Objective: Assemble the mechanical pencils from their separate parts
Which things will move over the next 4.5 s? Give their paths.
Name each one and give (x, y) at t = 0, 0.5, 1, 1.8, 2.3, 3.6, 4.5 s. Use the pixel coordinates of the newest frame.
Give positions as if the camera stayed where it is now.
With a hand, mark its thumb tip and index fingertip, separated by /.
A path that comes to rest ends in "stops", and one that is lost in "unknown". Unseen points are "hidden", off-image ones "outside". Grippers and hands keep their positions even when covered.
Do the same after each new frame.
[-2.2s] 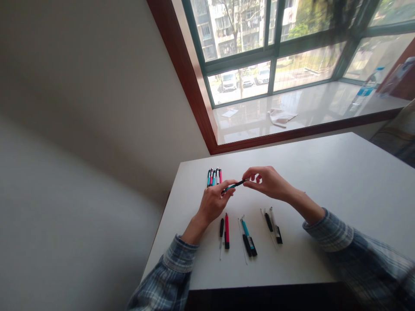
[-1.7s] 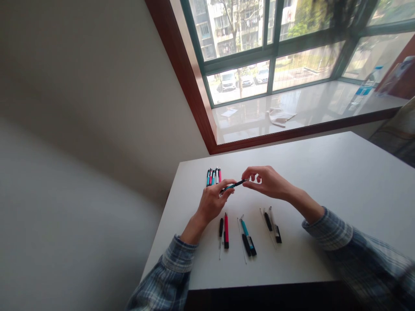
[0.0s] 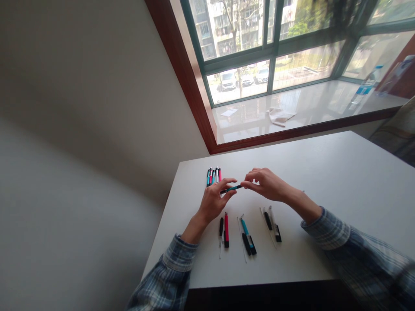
turquoise pencil with black grip: (233, 188) (234, 187) (233, 189) (221, 181) (225, 182) (236, 174) (221, 181)
left hand: (237, 192)/(237, 182) (236, 191)/(238, 182) (237, 192)/(236, 189) (223, 175)/(226, 180) (229, 178)/(231, 185) (217, 178)/(218, 167) (211, 180)/(218, 175)
right hand: (241, 185)/(245, 189) (242, 187)/(241, 185) (241, 184)/(244, 187) (232, 208)/(222, 196) (230, 205)/(223, 199) (240, 182)/(234, 179) (230, 197)/(222, 194)

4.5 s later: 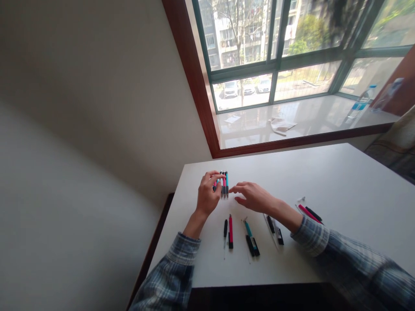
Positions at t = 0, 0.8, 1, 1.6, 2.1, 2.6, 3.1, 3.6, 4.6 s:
black grip section: (226, 228) (226, 228) (226, 228) (226, 228) (226, 228) (226, 227) (222, 225) (224, 181) (228, 188)
small metal cone tip: hidden hidden hidden hidden hidden hidden (229, 211) (239, 183) (236, 186)
left hand: (219, 182)/(226, 177) (222, 182)/(228, 180) (222, 182)/(228, 180) (222, 182)/(228, 181) (227, 200)/(227, 200) (232, 227)/(227, 221) (227, 224)/(227, 224) (230, 182)/(229, 181) (236, 189)/(235, 186)
right hand: (236, 199)/(228, 196) (233, 233)/(230, 234) (233, 234)/(231, 235) (233, 227)/(229, 225) (231, 215)/(231, 215) (229, 218)/(228, 215) (230, 210)/(231, 212) (240, 182)/(239, 182) (238, 186)/(236, 184)

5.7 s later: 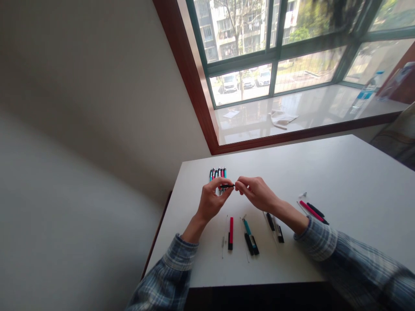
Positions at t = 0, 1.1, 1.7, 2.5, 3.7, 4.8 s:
red pencil barrel with black clip: (231, 233) (231, 233) (231, 233) (231, 239) (224, 183) (223, 183)
black grip section: (227, 186) (228, 186) (226, 183) (208, 177) hidden hidden
small metal cone tip: (235, 185) (235, 186) (233, 185) (217, 182) hidden hidden
left hand: (234, 188)/(233, 185) (236, 189)/(235, 187) (233, 186)/(228, 182) (211, 180)/(211, 174) (226, 184)/(227, 185) (225, 183)/(222, 183)
right hand: (236, 183)/(237, 192) (236, 186)/(238, 192) (234, 185)/(236, 196) (231, 239)/(228, 241) (234, 195)/(234, 194) (227, 247)/(229, 250)

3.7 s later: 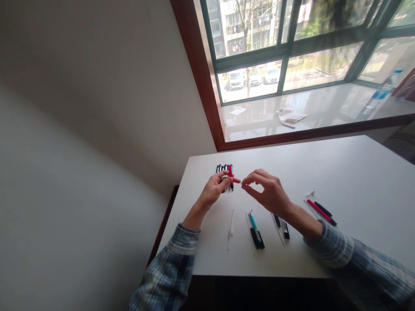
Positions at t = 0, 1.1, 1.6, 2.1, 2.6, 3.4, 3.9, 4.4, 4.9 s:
red pencil barrel with black clip: (231, 177) (230, 178) (230, 178) (234, 179) (239, 186) (230, 176) (229, 177) (229, 177) (225, 173)
thin refill tube: (230, 231) (230, 231) (230, 231) (230, 231) (230, 231) (230, 231) (226, 235) (223, 238) (230, 200)
small metal spring: (232, 232) hidden hidden (231, 196) (244, 179) hidden hidden hidden hidden
left hand: (235, 178)/(235, 179) (233, 177)/(230, 177) (233, 177)/(231, 177) (239, 182)/(237, 180) (246, 189)/(244, 186) (233, 177)/(232, 177) (231, 177)/(231, 178) (231, 177)/(230, 177) (228, 174)/(230, 175)
right hand: (243, 189)/(242, 187) (234, 237)/(235, 241) (232, 241)/(232, 243) (237, 200)/(230, 200) (246, 181)/(244, 179) (228, 226)/(229, 228) (228, 235)/(234, 237) (228, 231)/(232, 235) (234, 198)/(233, 203)

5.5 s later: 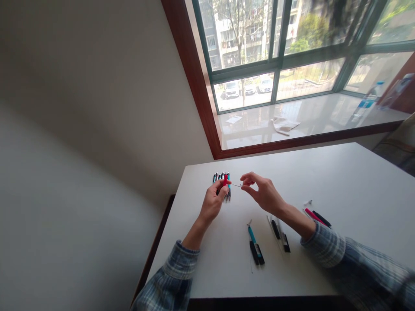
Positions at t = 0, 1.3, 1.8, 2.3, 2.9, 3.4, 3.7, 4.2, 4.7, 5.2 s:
red pencil barrel with black clip: (224, 182) (213, 180) (215, 180) (221, 182) (223, 185) (227, 190) (227, 190) (233, 192) stops
thin refill tube: (238, 185) (238, 178) (238, 180) (239, 183) (244, 177) (245, 178) (245, 178) (245, 184) stops
left hand: (229, 186)/(231, 185) (220, 178)/(219, 182) (222, 179)/(221, 184) (228, 182)/(227, 186) (230, 186)/(229, 184) (234, 190)/(234, 186) (234, 190)/(234, 186) (240, 194)/(240, 189) stops
right hand: (242, 186)/(241, 181) (251, 180)/(246, 172) (251, 182)/(245, 177) (248, 185)/(244, 183) (254, 175)/(253, 177) (256, 173)/(253, 175) (256, 173)/(253, 176) (251, 180)/(245, 185) stops

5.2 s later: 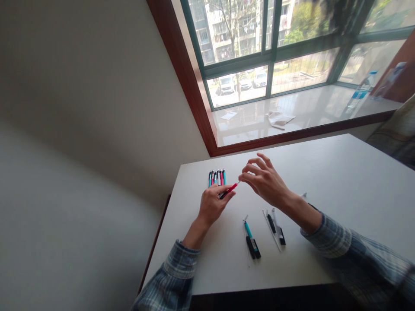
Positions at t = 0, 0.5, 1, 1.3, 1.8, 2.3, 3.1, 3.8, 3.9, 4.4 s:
red pencil barrel with black clip: (228, 191) (228, 190) (228, 191) (228, 190) (220, 182) (226, 187) (236, 194) (236, 193) (235, 192) (232, 190)
thin refill tube: (239, 182) (238, 182) (239, 182) (239, 182) (217, 165) (229, 176) (237, 177) (239, 177) (239, 176) (232, 175)
left hand: (235, 192)/(235, 187) (234, 191)/(234, 186) (235, 192)/(235, 187) (235, 192)/(235, 187) (227, 182)/(227, 181) (235, 187)/(236, 189) (243, 195)/(245, 195) (242, 194)/(244, 194) (241, 194)/(244, 193) (238, 190)/(240, 190)
right hand: (245, 177)/(240, 182) (243, 179)/(240, 182) (244, 178)/(240, 182) (242, 180)/(238, 181) (244, 174)/(241, 170) (235, 183)/(234, 177) stops

